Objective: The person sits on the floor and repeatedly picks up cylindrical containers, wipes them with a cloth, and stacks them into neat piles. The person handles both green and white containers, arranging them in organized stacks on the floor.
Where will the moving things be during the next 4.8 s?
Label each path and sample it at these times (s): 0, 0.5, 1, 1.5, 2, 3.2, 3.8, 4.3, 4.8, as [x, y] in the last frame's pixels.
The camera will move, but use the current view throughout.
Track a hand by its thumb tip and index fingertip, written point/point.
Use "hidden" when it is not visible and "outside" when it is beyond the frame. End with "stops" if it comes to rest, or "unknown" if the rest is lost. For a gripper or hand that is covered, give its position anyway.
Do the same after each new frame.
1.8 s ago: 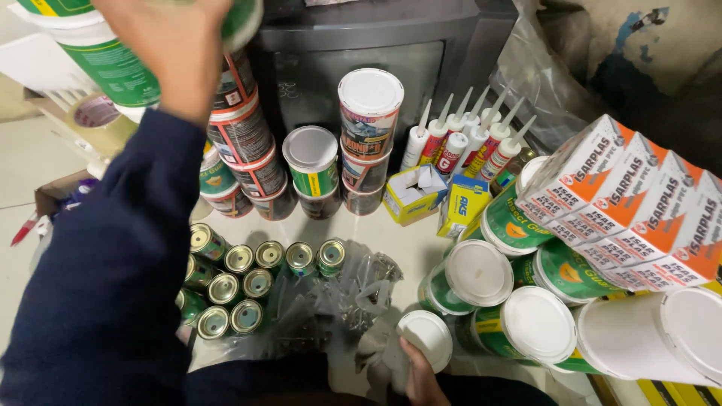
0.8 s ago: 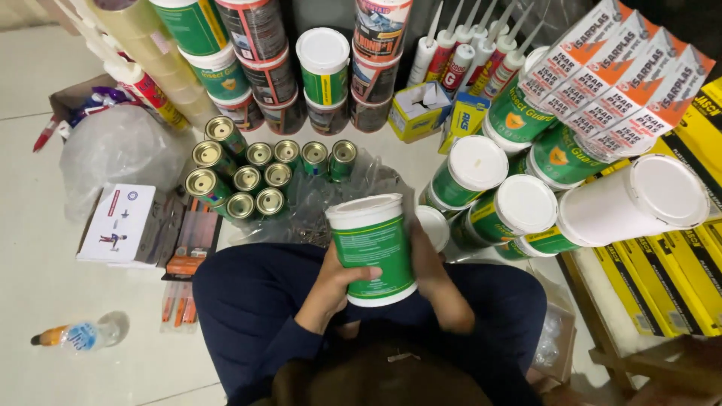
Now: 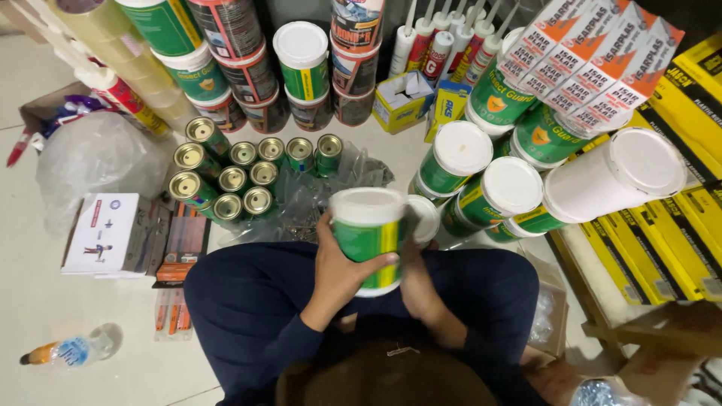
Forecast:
green Insect Guard tub with white lid: [369, 240] [380, 265] [369, 270] [370, 267] [336, 224] [349, 243] [366, 211] [307, 30] outside
grey wiping cloth: [408, 231] [417, 249] [396, 224] [397, 251] [398, 273] [393, 264] [397, 260] [395, 229] [390, 227]
left hand: [388, 253]/[334, 208] [381, 267]/[341, 227] [381, 260]/[347, 239] [374, 243]/[349, 223] [371, 248]/[305, 206] [374, 261]/[319, 219] [389, 231]/[344, 191] [341, 51]/[274, 23] [330, 6]/outside
right hand: [413, 228]/[401, 216] [410, 232]/[396, 226] [395, 232]/[368, 232] [391, 242]/[368, 246] [426, 248]/[408, 244] [399, 244]/[393, 246] [417, 214]/[402, 204] [426, 204]/[409, 197] [427, 204]/[410, 201]

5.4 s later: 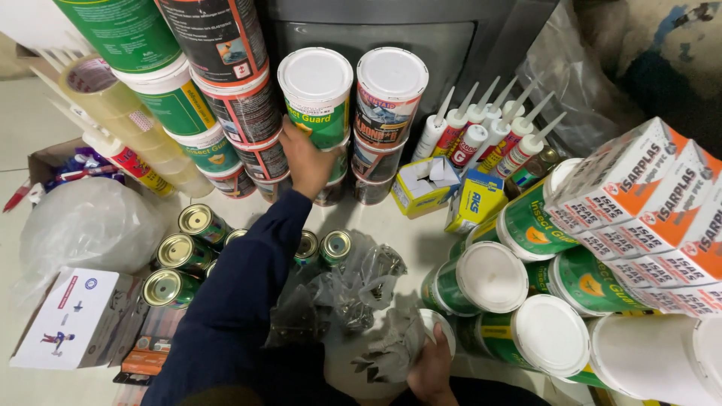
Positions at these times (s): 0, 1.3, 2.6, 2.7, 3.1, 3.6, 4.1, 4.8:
green Insect Guard tub with white lid: [316, 99] [316, 125] stops
black and orange tub with white lid: [214, 39] outside [340, 378] [342, 381] [352, 388] [341, 372] [346, 334] [351, 388]
grey wiping cloth: [390, 344] [379, 350] [430, 325] [414, 338] [383, 352] [426, 374] outside [390, 383]
left hand: [345, 149]/[287, 113] [275, 22]/outside [344, 391]/[327, 344] [344, 390]/[329, 345] [355, 402]/[342, 352] [317, 366]/[339, 346] [335, 368]/[350, 351] outside/[325, 345]
right hand: [439, 323]/[402, 311] [374, 357]/[378, 347] [461, 318]/[440, 310] [439, 368]/[424, 348] [377, 389]/[384, 338] [453, 359]/[445, 348] outside/[364, 403] [387, 404]/[394, 371]

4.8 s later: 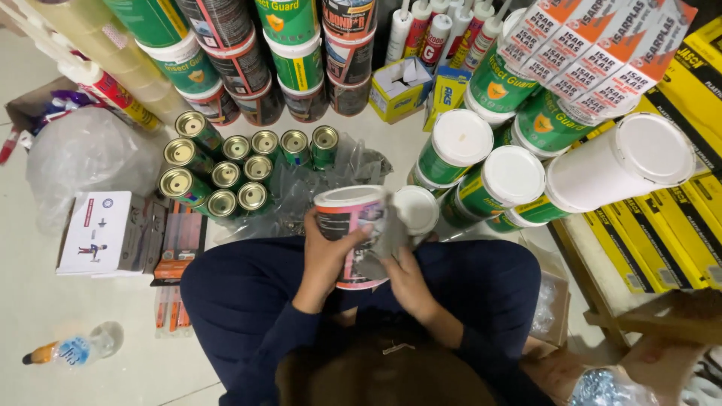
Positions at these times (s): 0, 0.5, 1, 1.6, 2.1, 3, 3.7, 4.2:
black and orange tub with white lid: [353, 235] [361, 254] [355, 235] [335, 239] [368, 213] [350, 239] [362, 219] [350, 200]
grey wiping cloth: [386, 239] [398, 239] [381, 275] [333, 223] [320, 234] [339, 211] [402, 234] [381, 238]
left hand: [375, 234]/[327, 208] [381, 242]/[330, 216] [381, 257]/[324, 208] [378, 247]/[329, 210] [371, 244]/[324, 208] [380, 264]/[325, 220] [383, 259]/[321, 195] [363, 234]/[321, 167]
right hand: [386, 252]/[389, 232] [387, 233]/[386, 224] [399, 234]/[379, 231] [338, 245]/[334, 205] [333, 244]/[319, 217] [364, 216]/[345, 203] [407, 203]/[380, 204] [391, 217]/[368, 221]

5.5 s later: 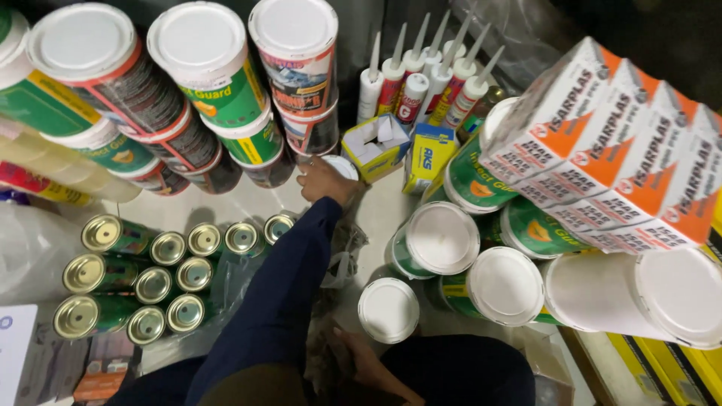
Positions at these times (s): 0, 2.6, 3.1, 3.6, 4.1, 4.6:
black and orange tub with white lid: [340, 175] [326, 199] stops
green Insect Guard tub with white lid: hidden [236, 358] [274, 402] [264, 403] outside outside
grey wiping cloth: [325, 355] [359, 302] [334, 361] [330, 369] [346, 368] [349, 367]
left hand: [369, 186]/[311, 158] [243, 384]/[230, 330] outside/[263, 375] outside/[250, 353] outside/[255, 366] outside/[258, 372]
right hand: [332, 371]/[336, 328] [379, 317]/[365, 297] [319, 348]/[307, 337] [318, 387]/[319, 349] [345, 367]/[331, 350] [352, 363]/[337, 352]

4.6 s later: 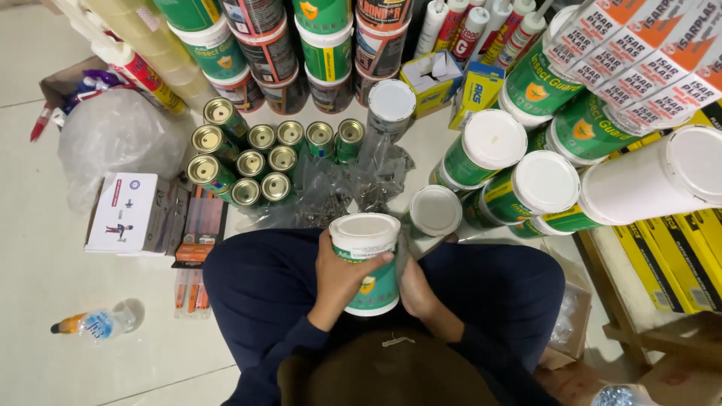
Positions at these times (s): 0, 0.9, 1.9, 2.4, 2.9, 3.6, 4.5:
green Insect Guard tub with white lid: [367, 264] [349, 222] [392, 240] [369, 238] [394, 232] [381, 175] [394, 69]
grey wiping cloth: [403, 246] [414, 255] [361, 235] [415, 245] [397, 250] [375, 255] [364, 256]
left hand: [394, 257]/[339, 223] [378, 249]/[320, 206] [405, 273]/[369, 227] [390, 258]/[343, 213] [403, 264]/[363, 197] [386, 209]/[360, 132] [423, 75]/[369, 37]
right hand: [407, 240]/[392, 237] [432, 245]/[414, 236] [366, 259]/[366, 245] [422, 229]/[413, 227] [390, 231]/[376, 231] [386, 237]/[369, 241] [369, 236]/[358, 247]

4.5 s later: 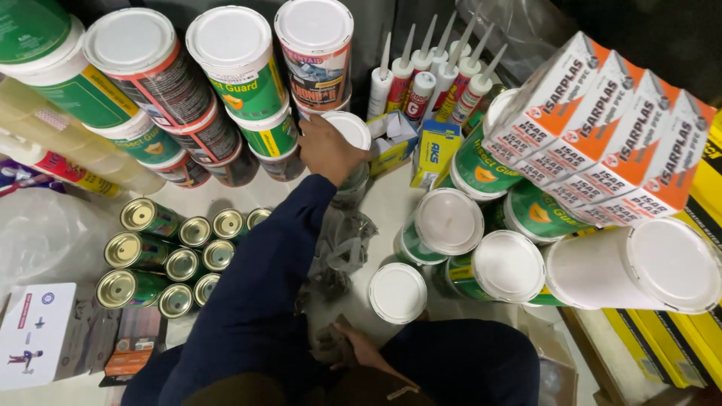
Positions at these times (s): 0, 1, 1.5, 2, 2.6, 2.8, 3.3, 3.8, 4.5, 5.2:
green Insect Guard tub with white lid: [28, 28] [28, 28] [39, 30] [51, 32] [275, 280] [317, 319] [349, 334] [333, 350] [328, 346] [316, 337]
grey wiping cloth: [331, 344] [343, 334] [343, 340] [341, 338] [351, 341] [373, 342] [300, 372] [385, 319] [347, 304] [365, 326]
left hand: [376, 151]/[313, 118] [329, 168]/[279, 130] unknown
right hand: [334, 321]/[324, 331] [344, 321]/[335, 323] [347, 315]/[337, 324] [348, 314]/[337, 320] [354, 315]/[346, 313] [377, 313]/[373, 314] outside/[297, 388] [391, 330]/[401, 302] [353, 322]/[371, 295] [354, 342]/[338, 372]

